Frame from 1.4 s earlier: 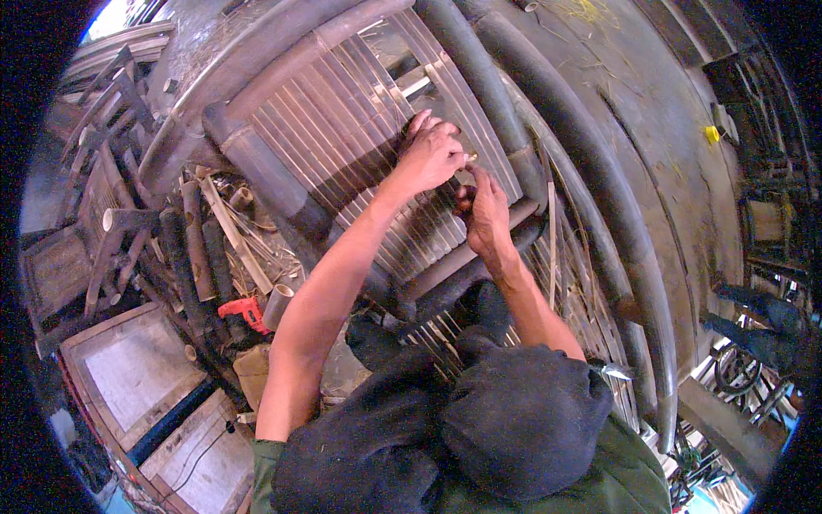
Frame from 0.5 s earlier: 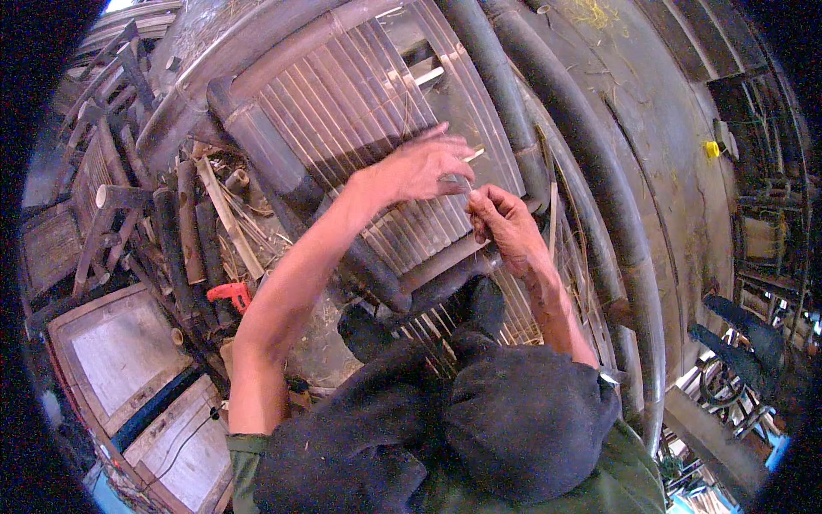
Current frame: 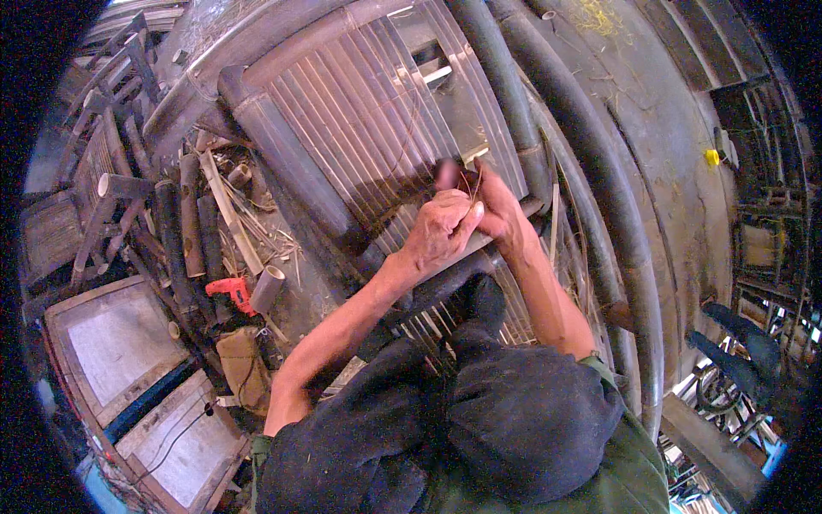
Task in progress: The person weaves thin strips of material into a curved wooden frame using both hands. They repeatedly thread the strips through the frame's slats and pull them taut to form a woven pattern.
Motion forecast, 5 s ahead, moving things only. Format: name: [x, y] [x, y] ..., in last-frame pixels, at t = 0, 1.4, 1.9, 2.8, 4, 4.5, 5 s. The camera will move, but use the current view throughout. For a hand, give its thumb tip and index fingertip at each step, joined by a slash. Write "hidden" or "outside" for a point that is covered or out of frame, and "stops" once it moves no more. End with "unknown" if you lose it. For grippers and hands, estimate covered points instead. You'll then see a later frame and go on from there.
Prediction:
thin rattan binding strand: [411, 116] [422, 94] [432, 82] [429, 106] [433, 111] [484, 59] [438, 83]
left hand: [479, 207]/[473, 213] [406, 79]/[418, 61] [414, 98]/[421, 65] [396, 77]/[419, 60] [401, 77]/[422, 60] [423, 72]/[412, 68] [430, 65]/[411, 64]
right hand: [475, 158]/[453, 168] [426, 112]/[439, 114] [454, 97]/[452, 86] [424, 126]/[436, 131] [431, 133]/[433, 136] [514, 86]/[516, 84] [445, 79]/[434, 89]

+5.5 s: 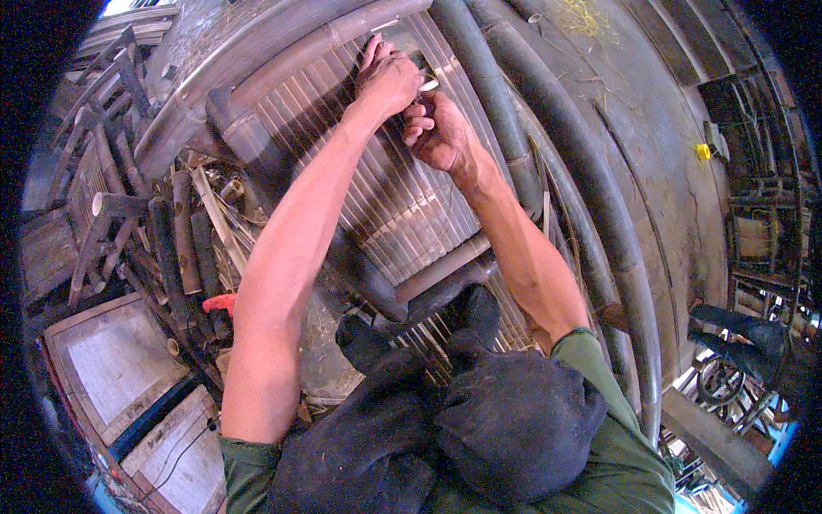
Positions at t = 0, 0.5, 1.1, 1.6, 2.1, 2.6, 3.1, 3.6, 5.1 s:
thin rattan binding strand: [421, 95] [424, 98] [424, 89] [419, 105] [416, 130] [414, 133] stops
tangled bundle of rattan strands: hidden hidden hidden hidden hidden [550, 339] [550, 339] [550, 339] [529, 297]
left hand: [414, 78]/[405, 79] [420, 79]/[413, 77] [414, 79]/[410, 78] [401, 96]/[412, 110] [444, 151]/[431, 164] [349, 146]/[368, 135] [314, 143]/[333, 142] [340, 181]/[354, 198] [266, 184]/[286, 174]
right hand: [419, 91]/[416, 97] [439, 100]/[428, 98] [432, 85]/[427, 97] [445, 97]/[425, 114] [416, 100]/[418, 119] [522, 199]/[509, 203] [560, 335]/[562, 334] [554, 311]/[558, 310] [497, 240]/[489, 252]

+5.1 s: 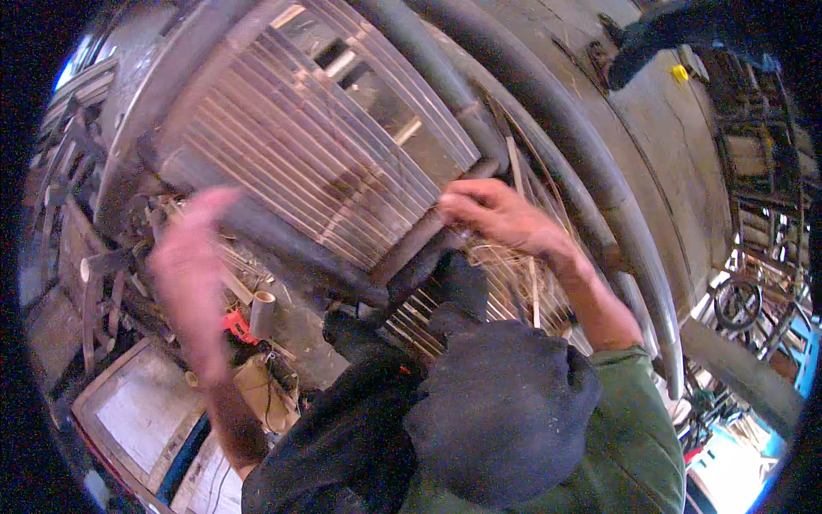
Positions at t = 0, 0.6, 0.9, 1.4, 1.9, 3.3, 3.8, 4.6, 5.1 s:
tangled bundle of rattan strands: [501, 260] [490, 284] [467, 247] [409, 255] [376, 286] [441, 239] [397, 247] [430, 238] [434, 267]
long thin rattan strip: hidden [357, 276] [390, 250] [447, 204] [501, 163] hidden hidden [357, 273] [361, 251]
left hand: [194, 221]/[213, 202] [164, 265]/[167, 257] [198, 214]/[176, 193] [402, 222]/[408, 219] [365, 269]/[369, 273] [322, 292]/[322, 277] [412, 259]/[398, 253] [310, 363]/[311, 361] [256, 435]/[261, 431]
right hand: [445, 206]/[443, 220] [479, 261]/[485, 272] [489, 176]/[475, 192] [442, 151]/[441, 168] [614, 89]/[614, 112] [490, 215]/[483, 228] [411, 209]/[393, 211] [468, 186]/[456, 193] [560, 246]/[560, 221]

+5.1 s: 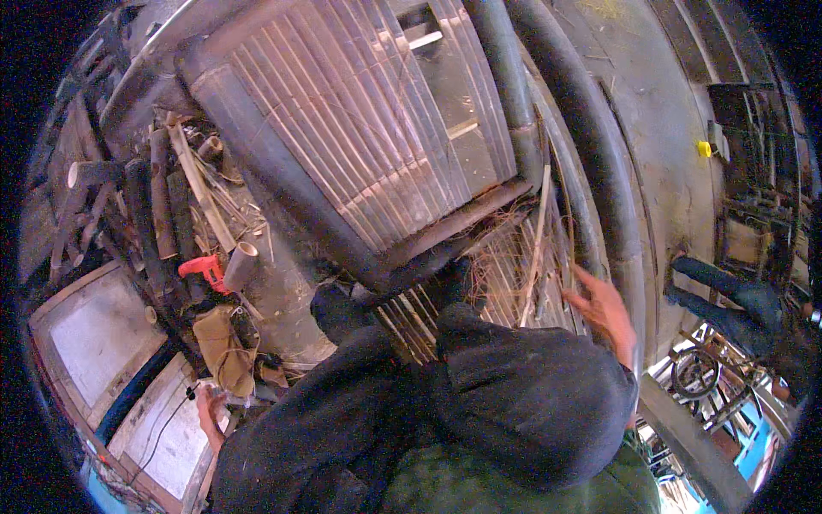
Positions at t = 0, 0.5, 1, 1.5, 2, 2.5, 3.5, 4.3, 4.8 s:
tangled bundle of rattan strands: [495, 257] [495, 257] [420, 259] [398, 264] [398, 264] [398, 264] [398, 264] [398, 264] [405, 271]
long thin rattan strip: [420, 229] [508, 191] [504, 208] [515, 226] [468, 165] [487, 167] [444, 193] [389, 226] hidden
left hand: [207, 374]/[212, 371] [462, 236]/[468, 175] [211, 256]/[217, 274] [221, 235]/[221, 242] [383, 181]/[370, 180] [261, 188]/[261, 204] [122, 208]/[127, 199] [350, 208]/[356, 205] unknown
right hand: [572, 284]/[578, 261] [554, 129]/[535, 41] [742, 188]/[741, 171] [754, 229]/[755, 217] [563, 177]/[545, 199] [717, 199]/[701, 199] [703, 236]/[692, 235] [458, 189]/[441, 139] [443, 288]/[444, 271]

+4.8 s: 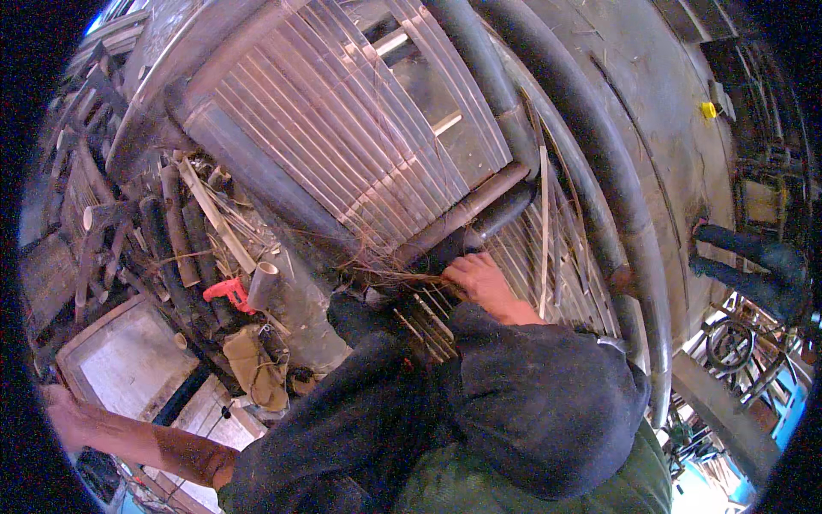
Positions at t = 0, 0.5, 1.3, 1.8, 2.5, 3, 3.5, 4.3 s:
long thin rattan strip: hidden hidden [325, 203] [334, 183] [347, 209] [347, 200] [361, 183] [360, 203]
right hand: [453, 287]/[451, 270] [597, 337]/[606, 330] [359, 206]/[371, 206] [407, 164]/[412, 175] [362, 210]/[370, 216] [386, 194]/[392, 201] [420, 152]/[421, 163] [375, 210]/[381, 208]

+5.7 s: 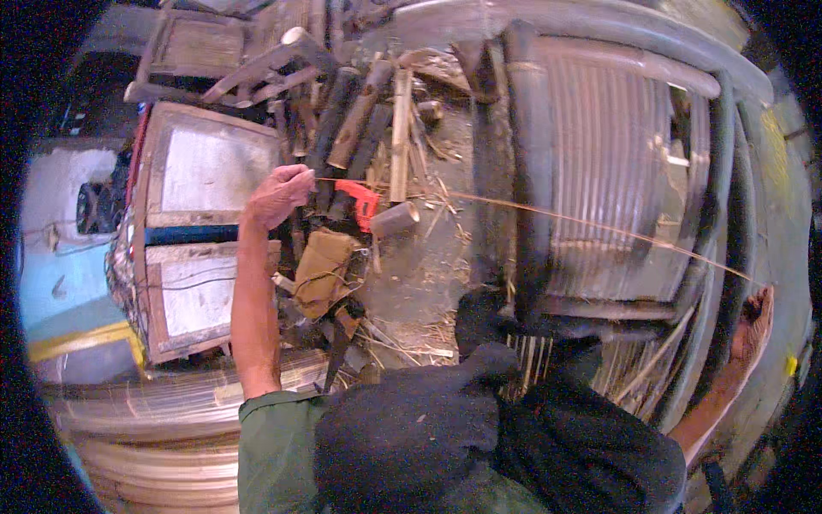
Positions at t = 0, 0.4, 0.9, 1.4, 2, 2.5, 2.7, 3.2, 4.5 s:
long thin rattan strip: [546, 213] [534, 222] [571, 243] [545, 262] [585, 239] [590, 254] [592, 256] [595, 251] [651, 237]
left hand: [313, 175]/[308, 187] [304, 184]/[302, 194] [302, 203]/[296, 198] [536, 268]/[539, 264] [534, 263]/[536, 266] [545, 277]/[546, 280] [545, 279]/[546, 282] [549, 284]/[547, 288] [644, 210]/[646, 207]
right hand: [765, 294]/[763, 286] [763, 298]/[760, 290] [658, 257]/[653, 256] [558, 254]/[556, 255] [641, 187]/[653, 198] [640, 191]/[650, 196] [650, 195]/[658, 197] [653, 171]/[661, 176] [654, 263]/[654, 264]

